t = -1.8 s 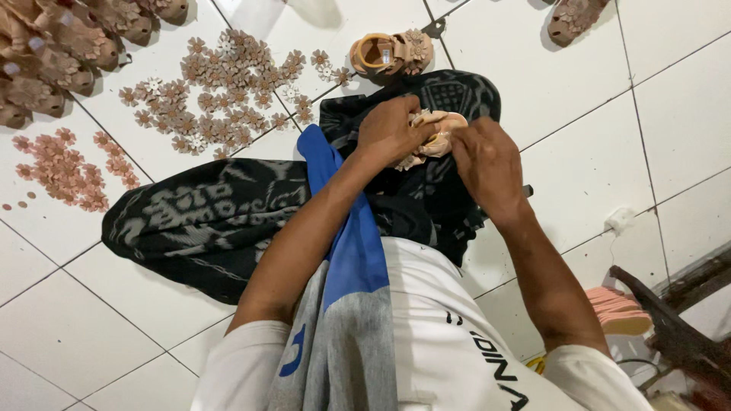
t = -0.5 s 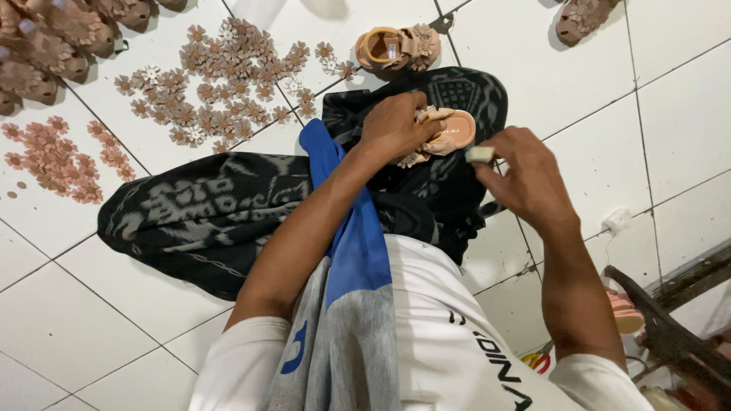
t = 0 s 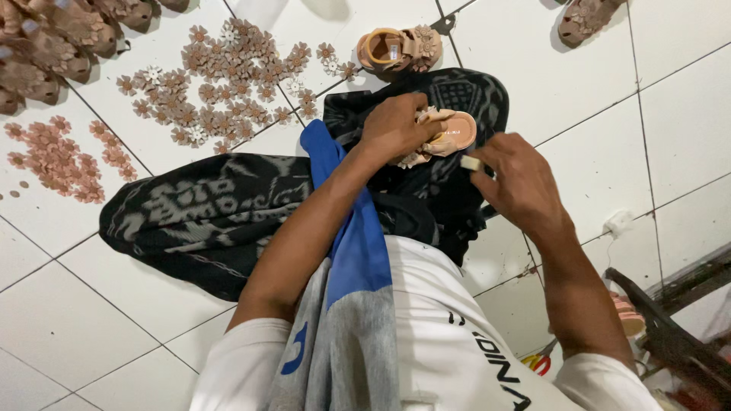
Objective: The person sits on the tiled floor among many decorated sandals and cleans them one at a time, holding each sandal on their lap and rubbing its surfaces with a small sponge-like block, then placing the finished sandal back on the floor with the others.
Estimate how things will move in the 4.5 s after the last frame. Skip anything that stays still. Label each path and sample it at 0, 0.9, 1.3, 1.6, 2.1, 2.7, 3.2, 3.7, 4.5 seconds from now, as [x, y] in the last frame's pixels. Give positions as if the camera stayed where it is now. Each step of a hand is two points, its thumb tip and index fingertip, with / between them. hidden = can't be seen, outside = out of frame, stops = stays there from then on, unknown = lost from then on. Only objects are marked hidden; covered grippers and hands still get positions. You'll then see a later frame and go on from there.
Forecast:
small pale yellow sponge block: [471, 163] [496, 129] [463, 144] [498, 144] [508, 145] [524, 135] [551, 129] [524, 125] [480, 128]
tan flower-decorated sandal: [440, 132] [441, 134] [442, 133] [441, 134] [386, 100] [309, 58] stops
tan flower-decorated sandal: [400, 49] [400, 49] [400, 49] [400, 49] [400, 49] [405, 45] [476, 111] [463, 130] [446, 136]
left hand: [444, 127]/[424, 116] [442, 130]/[423, 114] [444, 128]/[425, 116] [443, 129]/[423, 116] [392, 97]/[372, 93] [379, 50]/[384, 27] [479, 150]/[496, 134] [482, 126]/[472, 97] [467, 130]/[462, 115]
right hand: [477, 167]/[476, 151] [492, 139]/[500, 122] [468, 148]/[472, 138] [496, 150]/[506, 142] [501, 153]/[509, 136] [511, 143]/[522, 128] [536, 139]/[542, 127] [506, 132]/[522, 112] [482, 142]/[486, 138]

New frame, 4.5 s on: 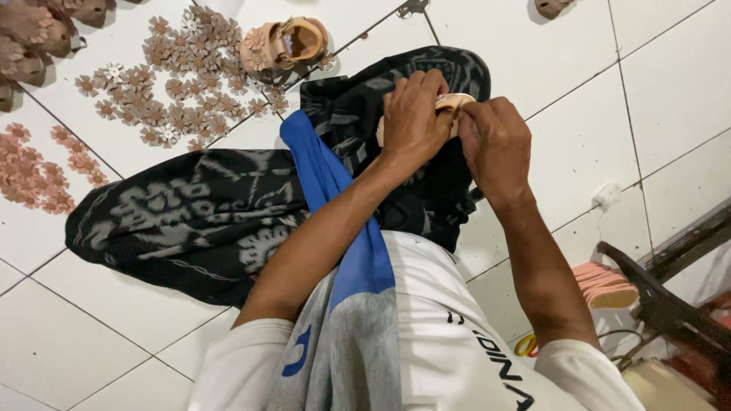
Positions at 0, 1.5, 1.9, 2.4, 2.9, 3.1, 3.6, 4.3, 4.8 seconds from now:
small pale yellow sponge block: [463, 102] [421, 84] [401, 144] stops
tan flower-decorated sandal: [283, 46] [283, 46] [283, 46] [278, 37] [343, 83] [341, 84] [352, 141] [369, 81] outside
tan flower-decorated sandal: [428, 115] [316, 67] [220, 119] [221, 127] [236, 167] [253, 176] [257, 209] [280, 3] outside
left hand: [450, 109]/[443, 92] [306, 14]/[320, 20] [147, 82]/[230, 50] [171, 103]/[215, 78] [206, 91]/[262, 70] [253, 94]/[276, 55] [298, 126]/[336, 128] outside/[293, 27] outside
right hand: [466, 119]/[470, 115] [424, 92]/[420, 66] [400, 144]/[404, 121] [276, 45]/[299, 55] [366, 113]/[360, 70] [350, 127]/[335, 89] [349, 190]/[323, 178] [373, 105]/[376, 39] outside

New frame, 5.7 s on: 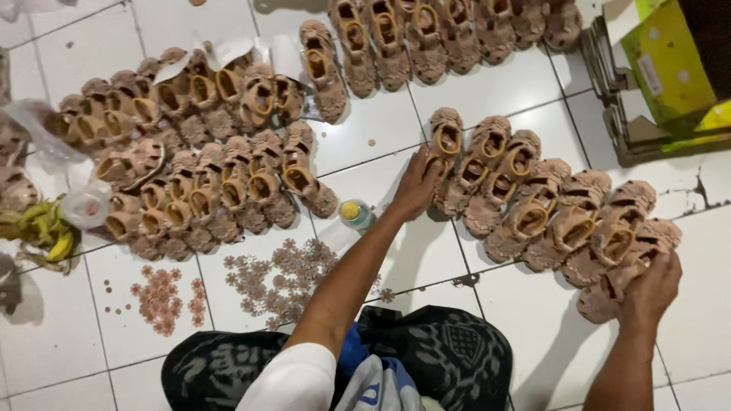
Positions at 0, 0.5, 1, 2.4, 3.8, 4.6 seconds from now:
tan flower-decorated sandal: [432, 180] [417, 192] stops
tan flower-decorated sandal: [318, 48] [318, 48] [318, 48] hidden [317, 39] [241, 108]
tan flower-decorated sandal: [329, 95] [329, 95] [329, 95] hidden [338, 88] [302, 158]
tan flower-decorated sandal: [258, 94] [258, 94] [258, 94] outside [238, 60] [238, 60]
left hand: [441, 160]/[423, 139] [350, 291]/[349, 270] [307, 259]/[311, 245] [318, 260]/[321, 245] [324, 265]/[327, 251] [284, 232]/[322, 237]
right hand: [668, 249]/[673, 242] [628, 237]/[647, 227] [291, 65]/[300, 71] [190, 11]/[189, 2] [324, 73]/[341, 54] [284, 152]/[300, 151]

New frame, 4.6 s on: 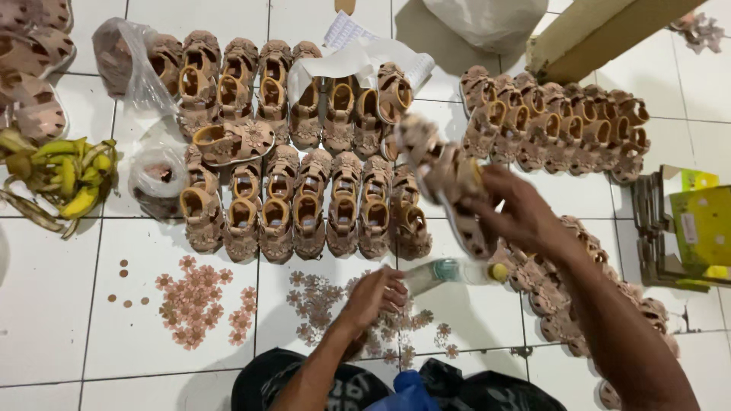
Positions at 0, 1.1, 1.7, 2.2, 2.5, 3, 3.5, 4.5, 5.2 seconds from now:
tan flower-decorated sandal: [425, 148] outside outside outside outside outside outside outside outside
tan flower-decorated sandal: [468, 215] outside outside outside [506, 375] [520, 388] stops
left hand: [388, 269]/[409, 282] outside [402, 409]/[431, 388] [399, 397]/[425, 377] [394, 383]/[413, 378] outside/[409, 403] outside outside/[479, 410] outside/[472, 408]
right hand: [466, 207]/[463, 207] outside outside outside [514, 373]/[519, 365] outside outside outside outside

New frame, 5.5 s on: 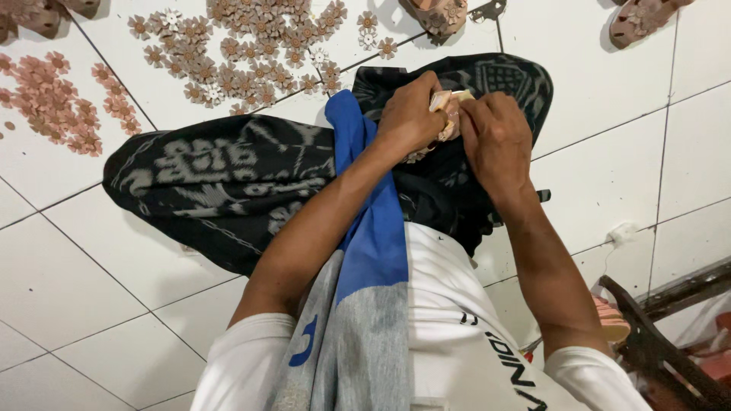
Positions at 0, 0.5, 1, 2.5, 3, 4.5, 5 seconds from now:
small pale yellow sponge block: [464, 96] [463, 98] [521, 141] [549, 139] [543, 134] [510, 151] [473, 65]
tan flower-decorated sandal: [440, 118] [440, 118] [347, 42] [300, 40] stops
tan flower-decorated sandal: [437, 15] [437, 15] [437, 15] [508, 122] [507, 128] [502, 121] [441, 79]
left hand: [445, 110]/[434, 93] [444, 112]/[434, 98] [356, 33]/[336, 14] [499, 123]/[495, 100] [494, 123]/[490, 102] [497, 114]/[481, 100] [437, 61]/[414, 48]
right hand: [463, 113]/[467, 106] [468, 111]/[471, 103] [518, 146]/[526, 133] [539, 150]/[550, 135] [542, 143]/[548, 135] [514, 148]/[518, 142] [474, 84]/[483, 65]

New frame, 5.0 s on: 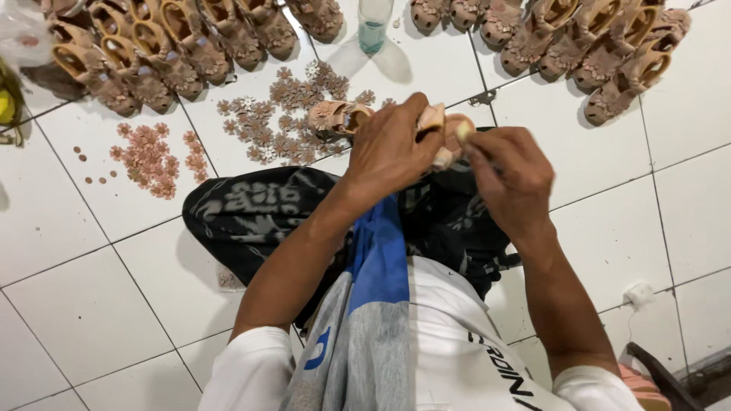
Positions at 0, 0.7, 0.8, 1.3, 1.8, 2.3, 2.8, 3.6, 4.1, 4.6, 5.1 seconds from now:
small pale yellow sponge block: [464, 132] [450, 156] [445, 170] [393, 166] [394, 117] stops
tan flower-decorated sandal: [340, 120] [340, 120] [340, 120] [340, 120] [337, 122] [387, 185] [395, 195] outside outside stops
tan flower-decorated sandal: [440, 139] [397, 128] [362, 135] [351, 207] [303, 177] [328, 211] [330, 218] outside outside outside outside
left hand: [438, 130]/[422, 122] [395, 112]/[387, 113] [359, 107]/[367, 108] [320, 174]/[365, 181] [263, 159]/[304, 147] [331, 165]/[357, 147] [348, 161]/[379, 184] [314, 139]/[315, 99] [324, 151]/[322, 112] [315, 145]/[320, 101] [318, 144]/[320, 96]
right hand: [466, 145]/[471, 132] [453, 163]/[457, 152] [445, 176]/[446, 170] [397, 163]/[395, 161] [335, 133]/[351, 141] [400, 204]/[390, 189] [392, 225]/[375, 210] outside outside outside outside

